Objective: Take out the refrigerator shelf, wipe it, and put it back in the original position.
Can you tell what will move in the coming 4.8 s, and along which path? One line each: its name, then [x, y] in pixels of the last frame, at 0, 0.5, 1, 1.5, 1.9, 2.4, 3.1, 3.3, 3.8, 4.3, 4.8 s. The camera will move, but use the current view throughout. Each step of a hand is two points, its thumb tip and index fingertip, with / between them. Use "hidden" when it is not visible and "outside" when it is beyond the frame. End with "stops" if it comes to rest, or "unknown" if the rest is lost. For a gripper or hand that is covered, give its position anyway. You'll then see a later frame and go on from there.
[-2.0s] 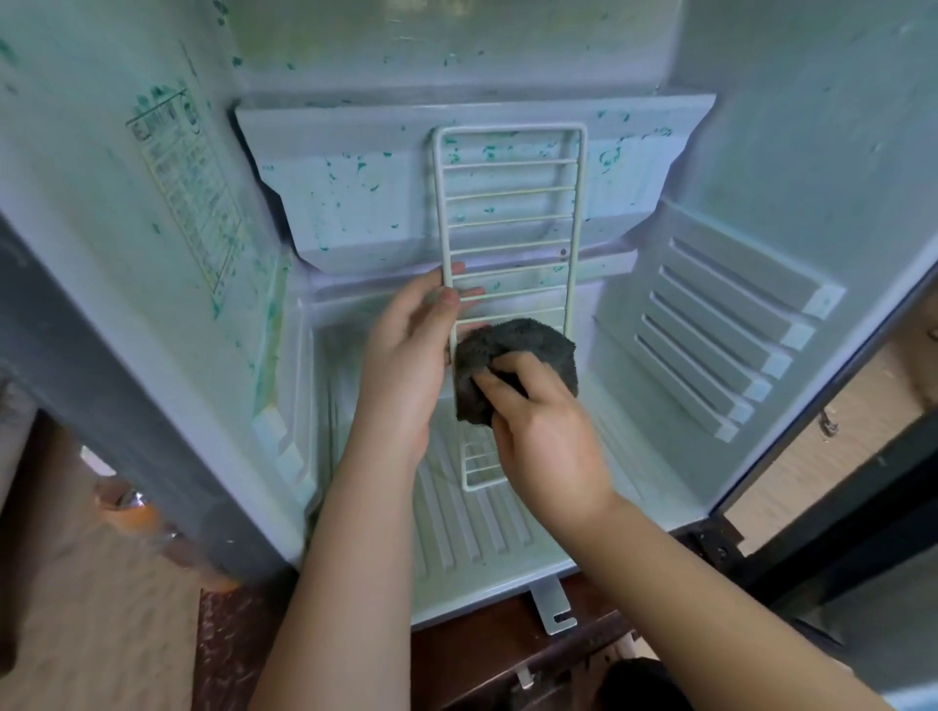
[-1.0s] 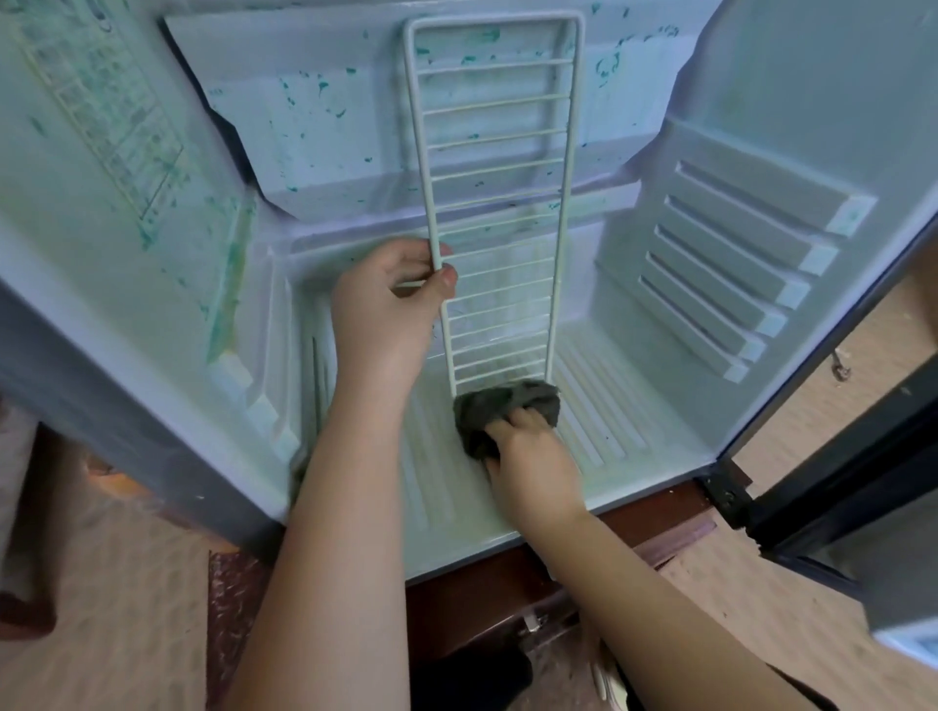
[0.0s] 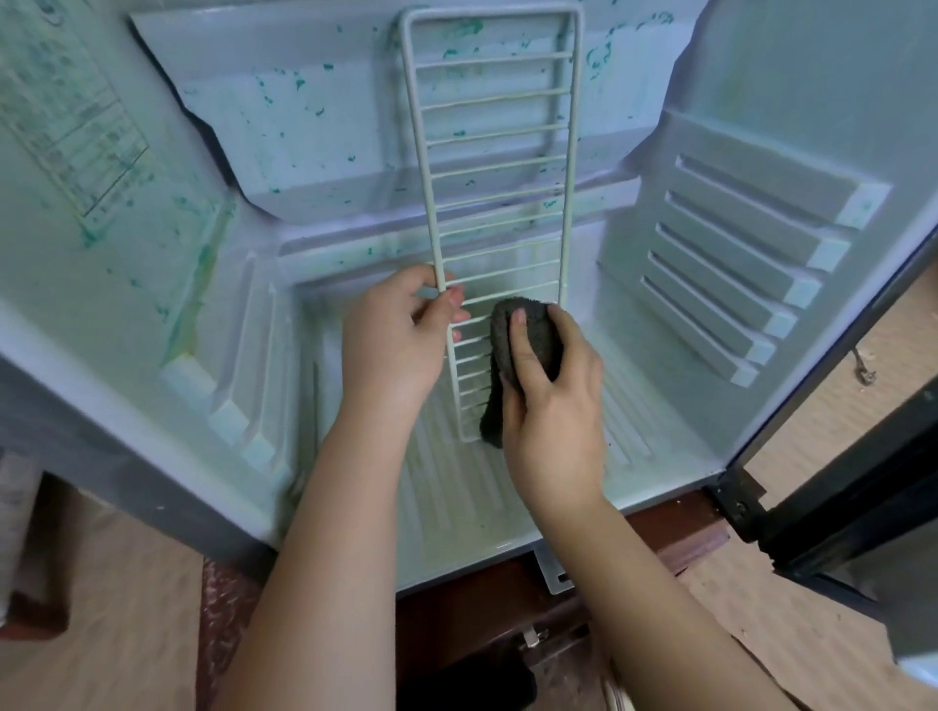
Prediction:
white wire shelf: [503, 257] [504, 258] [507, 258] [502, 257] [501, 259] [502, 259] [499, 271] [503, 271] [503, 266] [506, 275] [499, 277]
dark gray cloth: [522, 355] [482, 334] [501, 339] [464, 320] [507, 334] [561, 335] [569, 403] [573, 351] [567, 430] [620, 301] [528, 238]
left hand: [453, 288]/[463, 290] [439, 309]/[477, 283] [452, 290]/[461, 297] [447, 287]/[480, 290] [440, 287]/[470, 291] [452, 291]/[466, 293] [458, 296]/[464, 300] [459, 300]/[466, 302] [463, 300]/[467, 303] [458, 296]/[466, 303] [465, 293]/[472, 310]
right hand: [519, 371]/[522, 312] [480, 325]/[485, 294] [520, 301]/[532, 275] [471, 323]/[458, 298] [517, 305]/[504, 279] [596, 285]/[592, 262] [557, 375]/[581, 366] [573, 312]/[595, 305] [564, 408]/[590, 397] [631, 268]/[669, 252] [553, 225]/[535, 201]

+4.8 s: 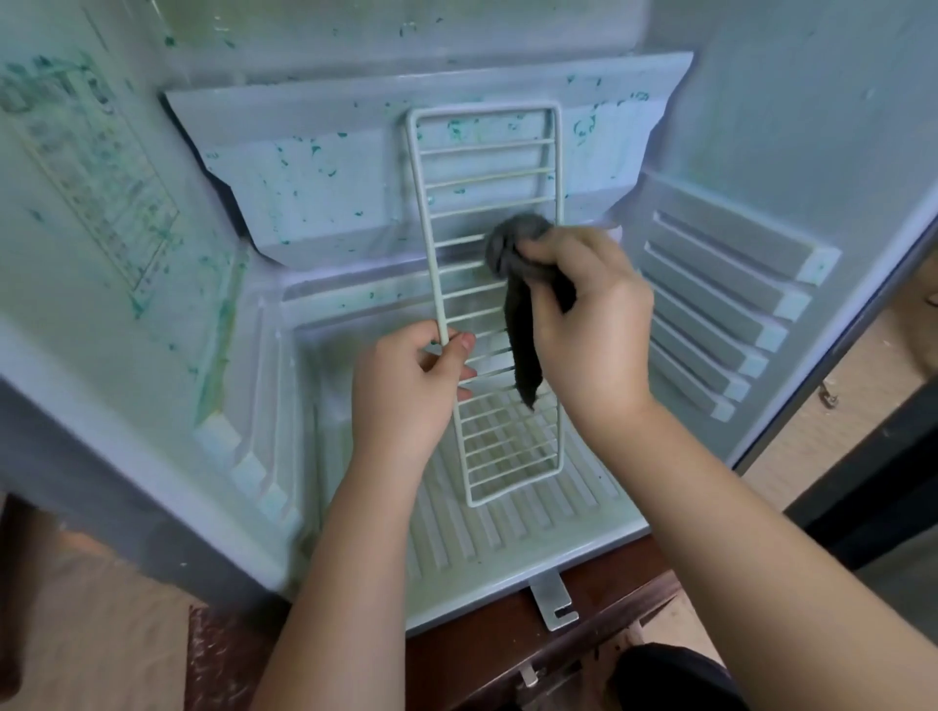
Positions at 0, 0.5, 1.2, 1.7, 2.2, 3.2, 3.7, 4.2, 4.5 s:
white wire shelf: [495, 320] [500, 323] [507, 320] [499, 293] [503, 290] [507, 295] [521, 289] [541, 299] [538, 299]
dark gray cloth: [523, 286] [508, 162] [603, 316] [525, 378] [481, 389] [483, 440] [451, 304] [487, 353] [486, 388]
left hand: [463, 334]/[470, 351] [466, 334]/[471, 339] [466, 337]/[473, 339] [470, 318]/[463, 324] [472, 347]/[455, 326] [459, 368]/[443, 370] [433, 273]/[439, 268] [473, 325]/[452, 318] [485, 360]/[480, 329]
right hand: [547, 274]/[530, 253] [521, 107]/[506, 48] [627, 267]/[612, 230] [546, 355]/[544, 315] [505, 386]/[491, 335] [570, 353]/[585, 295] [564, 361]/[550, 340] [581, 357]/[572, 330] [583, 364]/[577, 339]

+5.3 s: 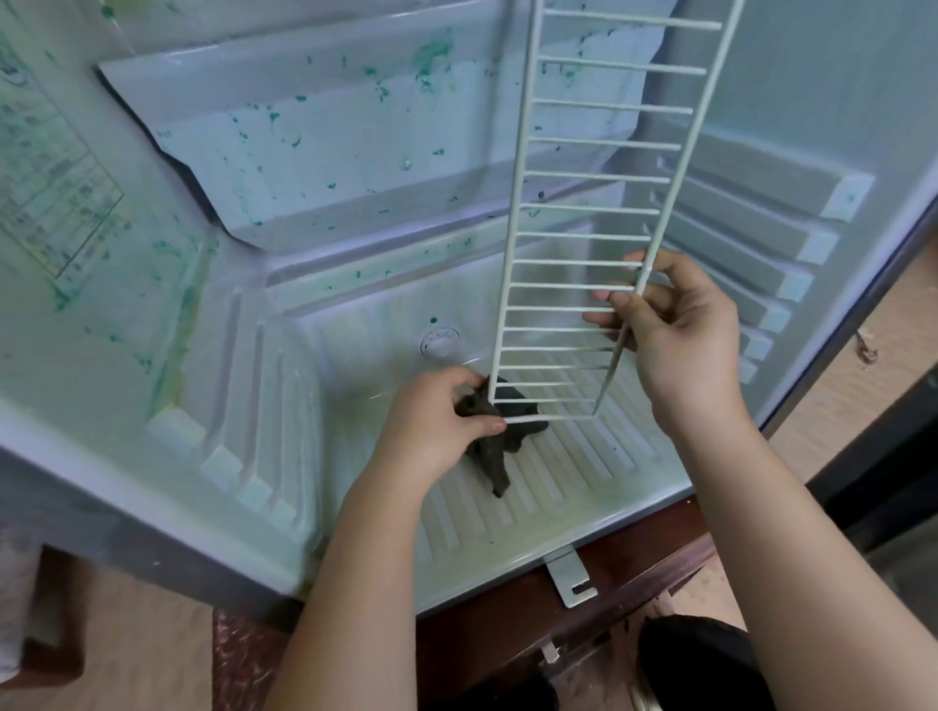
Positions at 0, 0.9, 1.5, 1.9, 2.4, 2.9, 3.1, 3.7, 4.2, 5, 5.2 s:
white wire shelf: [589, 213] [527, 284] [514, 280] [494, 269] [462, 283] [459, 274] [462, 277] [445, 265] [491, 279] [515, 276] [495, 264]
dark gray cloth: [498, 428] [509, 350] [507, 356] [607, 247] [509, 390] [596, 411] [539, 398] [567, 392] [592, 300] [587, 321] [561, 326]
left hand: [502, 423]/[493, 392] [479, 274]/[478, 263] [453, 299]/[460, 279] [435, 290]/[449, 282] [414, 291]/[424, 287] [409, 287]/[418, 283] [416, 283]/[425, 278] [403, 287]/[413, 280] [441, 298]/[450, 294] [577, 198]/[489, 211] [550, 170]/[451, 207]
right hand: [622, 294]/[621, 262] [571, 346]/[564, 316] [551, 363]/[548, 374] [652, 158]/[607, 180] [541, 398]/[545, 393] [624, 391]/[639, 374] [534, 425]/[538, 389] [578, 381]/[570, 354] [588, 272]/[612, 243] [572, 328]/[580, 307] [566, 332]/[562, 318]

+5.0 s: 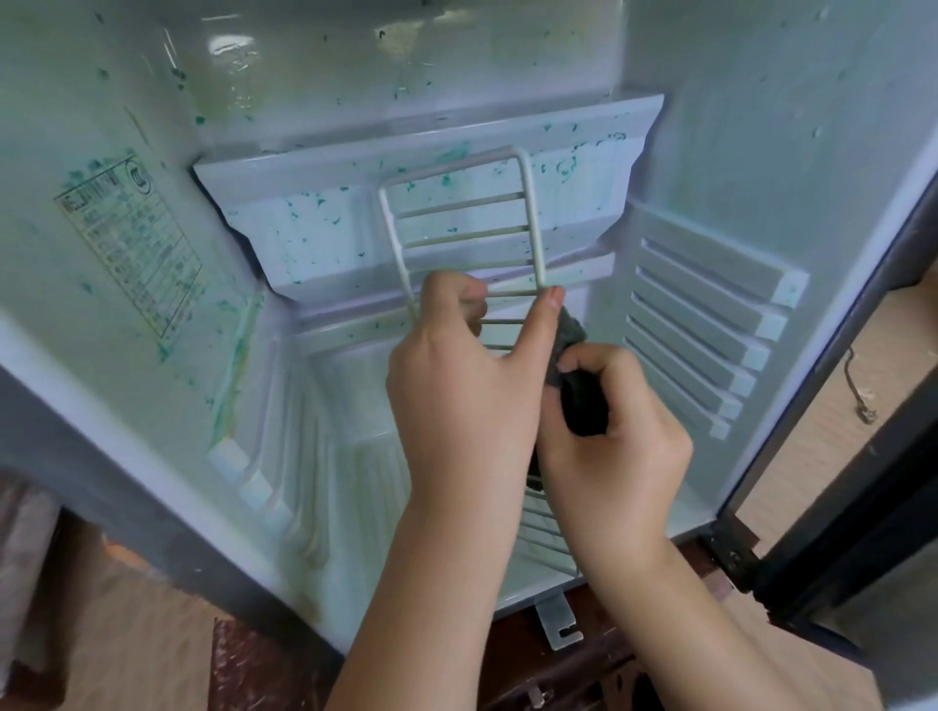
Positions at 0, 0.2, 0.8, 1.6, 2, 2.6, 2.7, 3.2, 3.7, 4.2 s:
white wire shelf: [506, 352] [488, 344] [497, 361] [500, 360] [508, 373] [501, 349] [479, 353] [487, 357] [482, 354] [519, 453]
dark gray cloth: [572, 381] [549, 384] [558, 368] [460, 153] [492, 249] [612, 239] [603, 303] [534, 338] [543, 480] [682, 538]
left hand: [562, 283]/[492, 287] [540, 263]/[460, 285] [462, 262]/[445, 308] [452, 285]/[460, 308] [473, 290]/[487, 299] [450, 274]/[460, 291] [430, 275]/[440, 294] [412, 284]/[424, 300] [421, 316]/[429, 303] [496, 367]/[516, 355]
right hand: [559, 385]/[565, 369] [554, 389]/[549, 378] [550, 357]/[573, 340] [449, 184]/[437, 139] [448, 177]/[467, 178] [639, 146]/[613, 159] [638, 210]/[618, 222] [552, 289]/[551, 247] [562, 463]/[551, 434] [706, 515]/[704, 471]

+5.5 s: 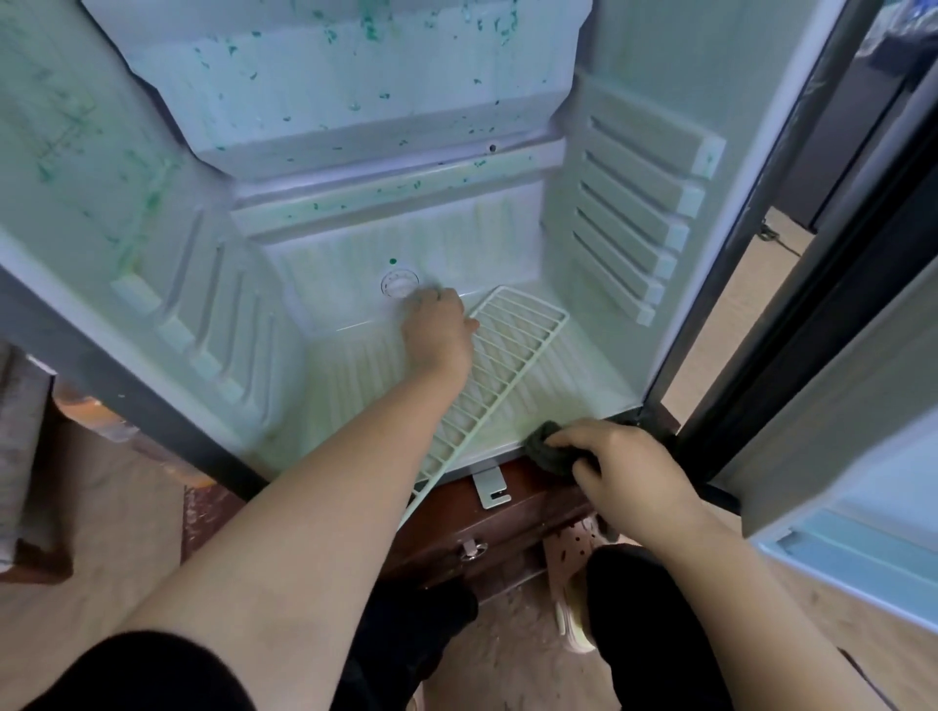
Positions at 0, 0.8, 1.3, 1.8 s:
white wire shelf: [472, 393] [431, 420] stops
dark gray cloth: [554, 449] [516, 478] [405, 421] [288, 231]
left hand: [469, 318]/[453, 315] [488, 436]/[489, 380] [365, 328]/[361, 287] unknown
right hand: [584, 459]/[543, 434] [542, 415]/[535, 408] [442, 400]/[456, 361] [260, 133]/[286, 122]

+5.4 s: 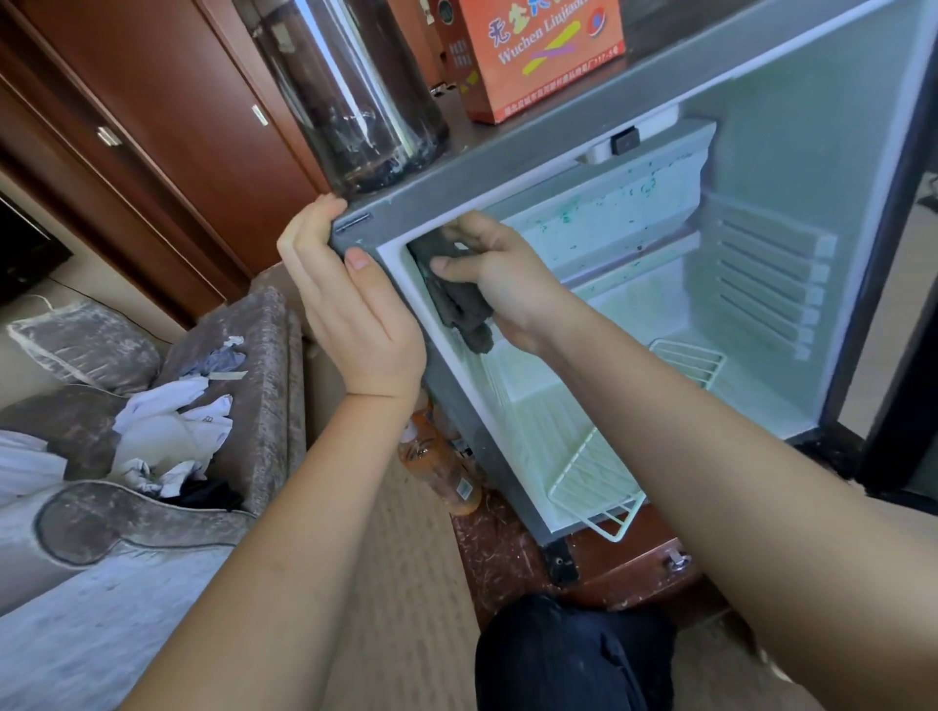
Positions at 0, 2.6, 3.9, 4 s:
dark gray cloth: [454, 286] [452, 305] [404, 348] [402, 294]
left hand: [337, 252]/[323, 211] [324, 245]/[323, 214] [292, 264]/[333, 205] [295, 265]/[334, 203]
right hand: [436, 268]/[420, 237] [438, 281]/[413, 250] [447, 345]/[399, 330] [443, 289]/[386, 261]

